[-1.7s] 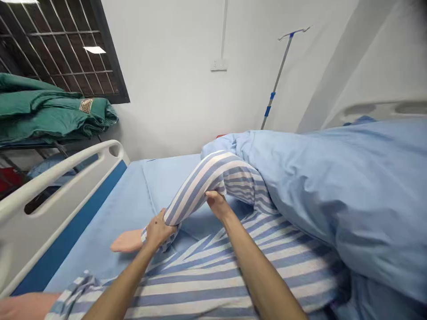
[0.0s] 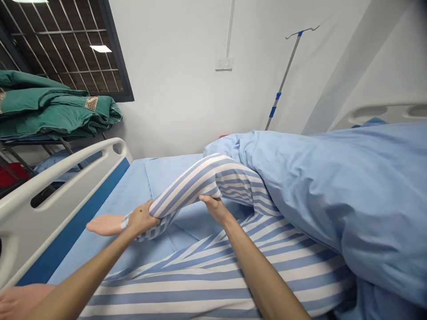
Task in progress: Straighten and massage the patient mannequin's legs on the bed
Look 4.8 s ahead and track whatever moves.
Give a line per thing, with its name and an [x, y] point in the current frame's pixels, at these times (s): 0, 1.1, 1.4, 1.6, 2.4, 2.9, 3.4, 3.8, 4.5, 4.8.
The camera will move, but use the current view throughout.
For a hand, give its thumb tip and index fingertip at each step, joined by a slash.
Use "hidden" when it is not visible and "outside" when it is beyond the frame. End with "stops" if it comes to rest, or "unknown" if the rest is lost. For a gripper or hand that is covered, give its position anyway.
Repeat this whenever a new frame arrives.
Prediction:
mannequin's right leg in striped pajamas: [204, 175] [183, 207] [152, 255] stops
mannequin's left leg in striped pajamas: [200, 286] [200, 286] [200, 286] [200, 286] [196, 280] [188, 276] [221, 243] [224, 242] [195, 277] [195, 282]
left hand: [156, 219]/[156, 208] [124, 222]/[133, 212] [132, 237]/[139, 214] [120, 310]/[137, 261] [91, 319]/[119, 277] [76, 311]/[106, 271] [138, 298]/[148, 260] [146, 301]/[155, 271] outside/[92, 280] outside/[93, 286]
right hand: [201, 196]/[197, 187] [182, 246]/[175, 233] [184, 245]/[177, 237] [185, 244]/[177, 237] outside outside outside outside outside outside

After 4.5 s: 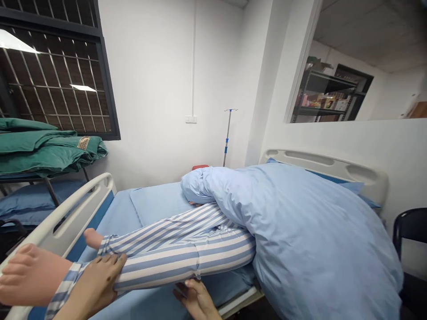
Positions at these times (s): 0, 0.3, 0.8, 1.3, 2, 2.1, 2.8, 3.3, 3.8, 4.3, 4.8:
mannequin's left leg in striped pajamas: [181, 261] [182, 265] [199, 243] [196, 247] [181, 263] [180, 265] [194, 245] [193, 246] [179, 261] [173, 266] [173, 269]
left hand: [112, 282]/[125, 261] [106, 297]/[124, 268] [142, 293]/[149, 266] [138, 289]/[147, 263] [106, 289]/[126, 261] [106, 293]/[125, 264] [148, 288]/[150, 267] [133, 286]/[142, 262] [106, 290]/[119, 267] [102, 293]/[114, 273] [105, 296]/[119, 276]
right hand: [188, 283]/[189, 275] [190, 287]/[191, 279] [206, 264]/[206, 259] [205, 267]/[205, 260] [190, 287]/[190, 279] [190, 289]/[190, 280] [205, 263]/[206, 257] [205, 264]/[208, 264] [193, 277]/[193, 277] [187, 280]/[187, 280] [179, 287]/[180, 289]

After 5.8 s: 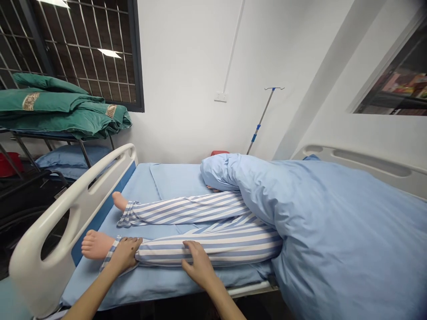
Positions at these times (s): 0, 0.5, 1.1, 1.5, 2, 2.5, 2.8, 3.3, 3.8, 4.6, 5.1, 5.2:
mannequin's left leg in striped pajamas: [191, 250] [193, 249] [189, 249] [185, 250] [186, 248] [185, 248] [184, 248] [186, 248] [193, 250] [190, 250] [182, 248] [181, 247]
left hand: [133, 257]/[142, 242] [134, 257]/[142, 242] [135, 258]/[144, 241] [143, 257]/[153, 234] [142, 261]/[152, 238] [149, 260]/[158, 238] [149, 260]/[158, 240] [149, 260]/[157, 242] [148, 260]/[157, 242] [139, 261]/[146, 242] [151, 261]/[161, 233] [156, 261]/[164, 235]
right hand: [185, 260]/[182, 244] [148, 267]/[150, 241] [144, 263]/[148, 240] [144, 264]/[146, 237] [155, 264]/[160, 239] [154, 263]/[160, 236] [160, 262]/[165, 238] [158, 265]/[163, 236] [159, 265]/[163, 238] [157, 266]/[164, 240] [157, 265]/[163, 238] [160, 264]/[165, 236]

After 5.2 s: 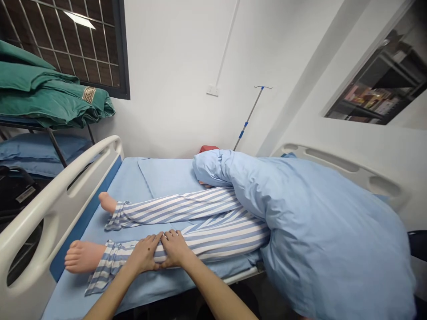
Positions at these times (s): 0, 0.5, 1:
left hand: [154, 265]/[160, 236] [151, 265]/[156, 242] [182, 262]/[182, 234]
right hand: [159, 268]/[161, 238] [214, 250]/[211, 243] [239, 307]/[248, 290]

